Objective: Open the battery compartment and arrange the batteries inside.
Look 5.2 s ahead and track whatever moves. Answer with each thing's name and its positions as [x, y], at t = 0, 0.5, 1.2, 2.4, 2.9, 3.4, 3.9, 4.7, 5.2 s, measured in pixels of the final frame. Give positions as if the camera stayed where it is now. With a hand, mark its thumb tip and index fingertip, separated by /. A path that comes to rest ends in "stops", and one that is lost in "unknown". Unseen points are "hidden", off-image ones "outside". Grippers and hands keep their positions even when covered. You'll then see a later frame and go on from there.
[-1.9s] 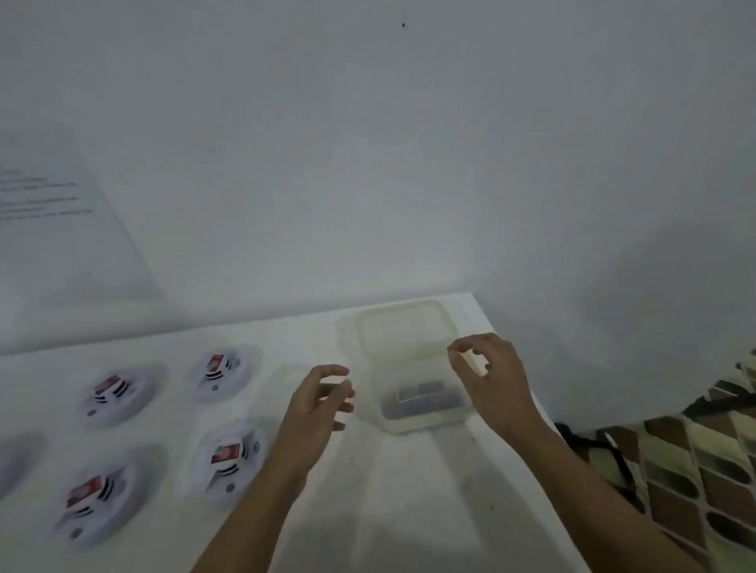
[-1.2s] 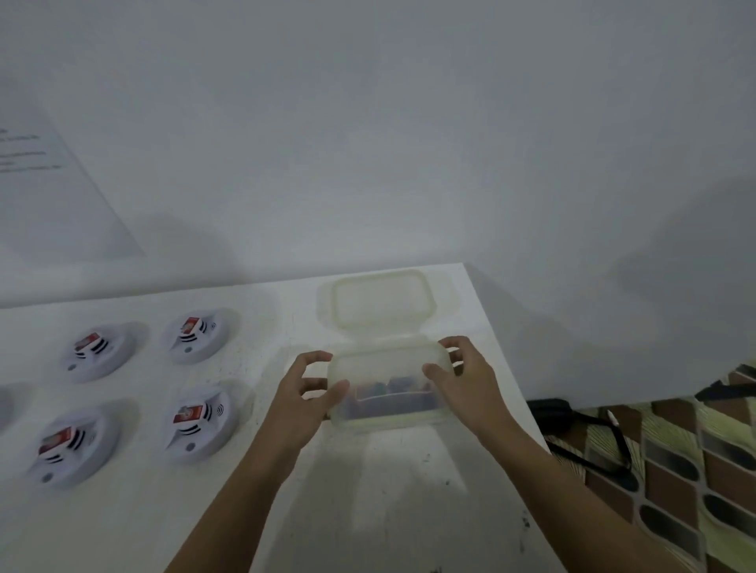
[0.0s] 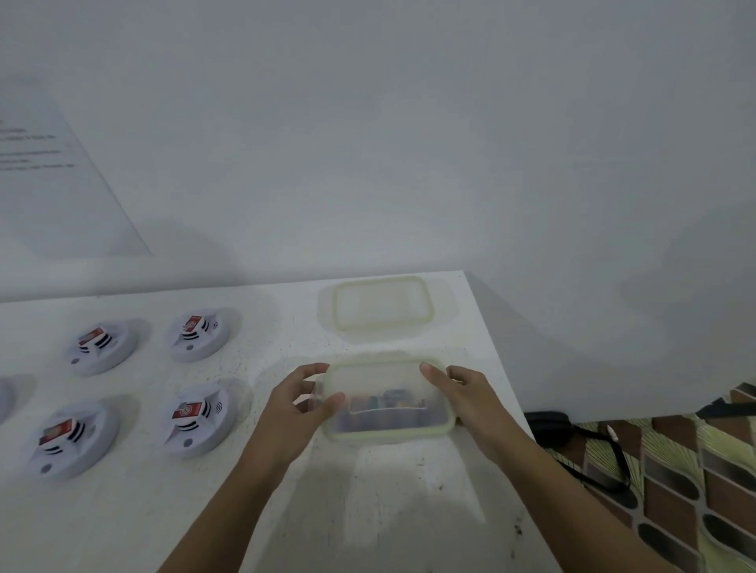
clear plastic box of batteries: [387, 409] [386, 410] [401, 441] [392, 447] [393, 446] [389, 449] [389, 449] [369, 435] [374, 430]
clear lid with green rim: [387, 396] [385, 395] [399, 428] [393, 432] [394, 431] [384, 416] [402, 379] [430, 298] [422, 253]
left hand: [341, 392]/[334, 368] [345, 398]/[343, 360] [389, 426]/[371, 410] [376, 436]/[347, 388] [380, 433]/[348, 385] [352, 375]/[344, 356] [340, 376]/[347, 380] [365, 391]/[381, 386] [349, 296]/[345, 294]
right hand: [422, 365]/[458, 391] [420, 365]/[448, 378] [411, 376]/[436, 390] [396, 376]/[439, 403] [402, 372]/[444, 398] [411, 381]/[420, 383] [435, 345]/[431, 354] [465, 279]/[459, 281] [450, 233]/[454, 235]

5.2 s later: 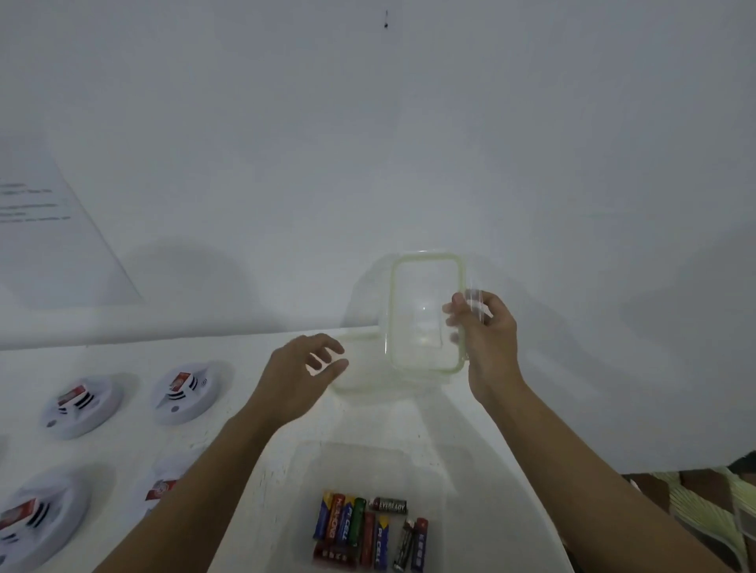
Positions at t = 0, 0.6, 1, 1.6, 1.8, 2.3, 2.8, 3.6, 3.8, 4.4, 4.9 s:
clear lid with green rim: [425, 313] [418, 289] [397, 289] [363, 338] [373, 347] [379, 350] stops
empty clear plastic box: [376, 367] [385, 386] [387, 420] [387, 427] [387, 427] [387, 427] [383, 426] stops
clear lid with green rim: [376, 358] [385, 379] [387, 413] [387, 421] [387, 421] [387, 421] [384, 419] stops
left hand: [347, 361]/[342, 357] [363, 368]/[364, 348] [362, 401]/[367, 377] [339, 336]/[337, 325] [333, 360]/[327, 336] [349, 365]/[325, 344] [342, 413]/[348, 415] [339, 416]/[333, 419] [340, 417]/[342, 424] [340, 408]/[320, 398] [342, 408]/[331, 389]
right hand: [456, 294]/[460, 295] [441, 273]/[445, 262] [413, 275]/[407, 265] [372, 338]/[368, 343] [395, 350]/[391, 357] [417, 328]/[410, 341] [411, 395]/[429, 395] [409, 393]/[435, 403] [411, 393]/[436, 409] [407, 395]/[436, 415] [408, 392]/[452, 409]

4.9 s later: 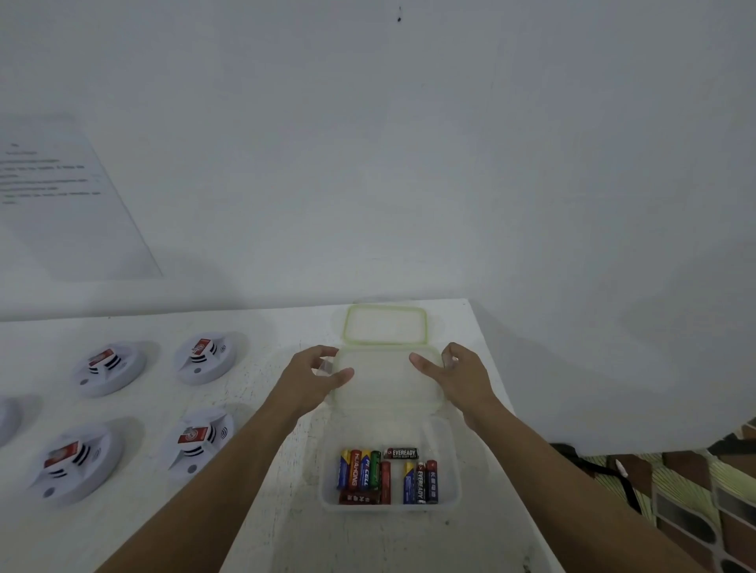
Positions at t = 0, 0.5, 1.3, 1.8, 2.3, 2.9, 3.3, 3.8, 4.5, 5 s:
empty clear plastic box: [386, 384] [382, 386] [373, 388] [365, 387] [360, 390] [352, 393] [353, 393] [358, 392] [350, 383] [350, 383]
clear lid with green rim: [386, 377] [382, 376] [373, 377] [366, 376] [361, 380] [353, 382] [354, 383] [362, 382] [351, 367] [401, 284]
left hand: [353, 366]/[342, 351] [354, 352]/[346, 355] [357, 362]/[352, 368] [348, 358]/[345, 372] [344, 372]/[349, 380] [341, 375]/[338, 372] [336, 368]/[326, 364] [340, 362]/[325, 362] [321, 327]/[320, 344] [398, 301]/[389, 300]
right hand: [412, 353]/[451, 369] [407, 354]/[432, 351] [404, 355]/[428, 362] [392, 353]/[412, 355] [379, 360]/[391, 365] [375, 359]/[389, 362] [372, 359]/[386, 358] [378, 359]/[395, 361] [377, 341]/[397, 342] [420, 274]/[417, 273]

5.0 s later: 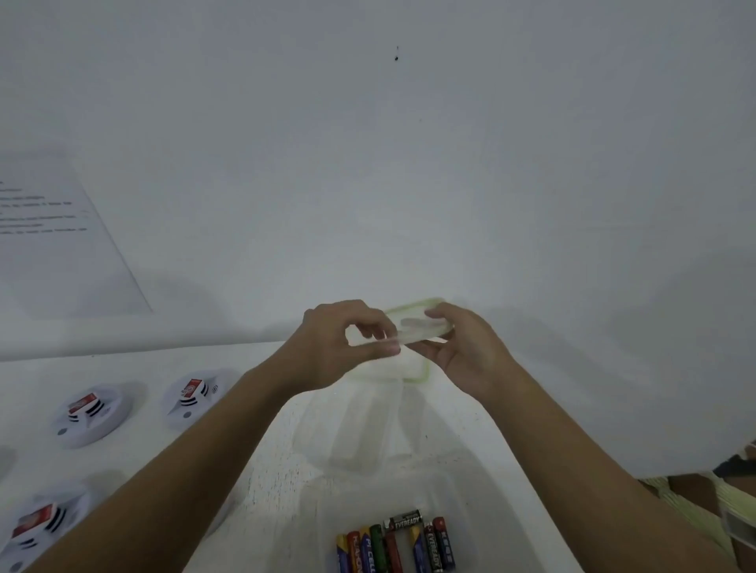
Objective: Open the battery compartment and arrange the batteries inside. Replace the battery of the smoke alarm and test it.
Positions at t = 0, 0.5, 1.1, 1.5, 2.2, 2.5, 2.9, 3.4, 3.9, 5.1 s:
clear plastic box of batteries: [392, 528] [392, 528] [392, 528] [392, 528] [432, 446] [414, 406] [397, 401] [387, 406] [387, 406] [420, 404]
empty clear plastic box: [351, 423] [351, 423] [351, 423] [347, 423] [314, 442] [332, 463] [386, 482] [396, 481] [408, 473] [408, 473]
clear lid with green rim: [404, 323] [388, 328] [388, 350] stops
left hand: [404, 346]/[394, 342] [348, 333]/[345, 319] [353, 344]/[354, 333] [336, 390]/[353, 368] [254, 432]/[265, 423] [272, 478]/[281, 457] [331, 482]/[330, 463] [343, 455]/[356, 441] [345, 447]/[342, 427] [205, 434]/[217, 431]
right hand: [424, 311]/[420, 310] [422, 329]/[435, 319] [424, 350]/[435, 338] [406, 441]/[420, 439] [478, 433]/[472, 446] [466, 393]/[456, 403] [440, 369]/[437, 381] [438, 377]/[427, 382] [439, 389]/[436, 374] [331, 404]/[321, 399]

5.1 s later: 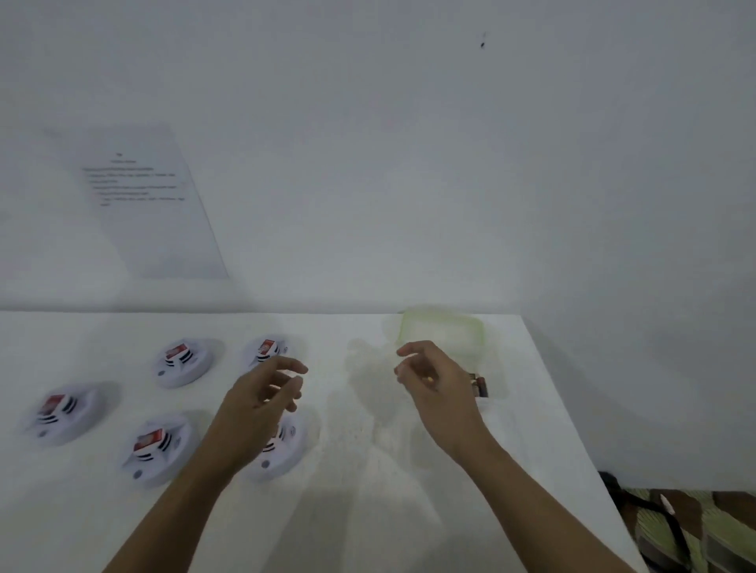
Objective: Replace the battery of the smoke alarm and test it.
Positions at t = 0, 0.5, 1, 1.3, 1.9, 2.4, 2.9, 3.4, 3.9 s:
round white smoke alarm: [276, 443] [269, 438] [273, 442] [257, 421] [284, 372] [288, 359] [278, 361] [285, 369] [284, 368]
left hand: [295, 380]/[307, 378] [282, 456]/[283, 399] [283, 471]/[286, 398] [277, 455]/[275, 385] [295, 398]/[289, 327] [309, 415]/[285, 319] [294, 413]/[285, 324] [303, 417]/[296, 327] [303, 414]/[301, 327]
right hand: [405, 365]/[398, 360] [311, 412]/[309, 402] [296, 423]/[295, 425] [281, 396]/[277, 391] [308, 360]/[306, 334] [295, 370]/[313, 331] [281, 367]/[298, 331] [273, 368]/[307, 336] [270, 371]/[306, 334]

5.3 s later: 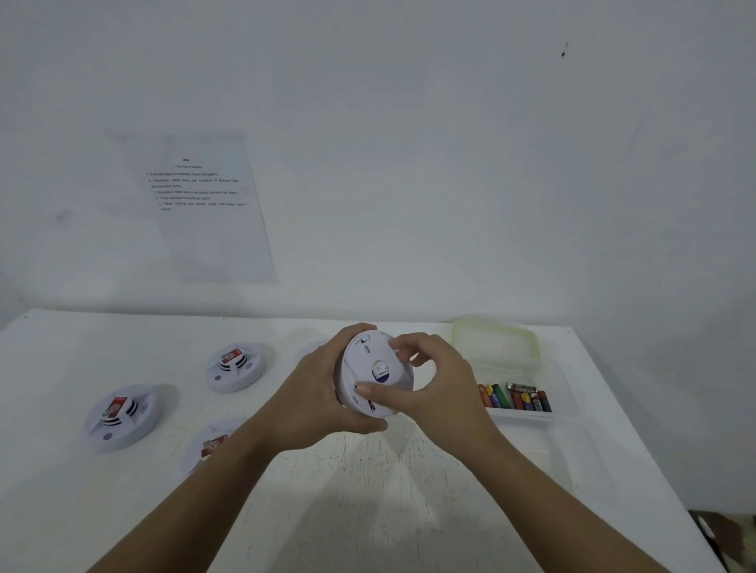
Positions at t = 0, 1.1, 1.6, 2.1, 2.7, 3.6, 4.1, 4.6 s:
round white smoke alarm: [373, 373] [305, 385] [330, 389] [413, 379] [484, 388] [503, 384] [499, 385] [482, 397]
white smoke alarm mounting plate: [379, 370] [362, 455] [376, 482] stops
red AA battery: hidden [320, 406] [345, 410] [430, 399] [500, 408] [513, 404] [514, 404] [533, 452]
left hand: [390, 420]/[382, 334] [323, 439]/[309, 349] [345, 443]/[333, 350] [440, 430]/[414, 339] [509, 437]/[484, 353] [531, 428]/[498, 347] [528, 430]/[493, 350] [505, 446]/[478, 358]
right hand: [363, 386]/[390, 348] [356, 471]/[367, 431] [398, 402]/[395, 404] [415, 412]/[430, 377] [493, 423]/[499, 396] [518, 392]/[525, 394] [523, 382]/[537, 386] [520, 429]/[525, 430]

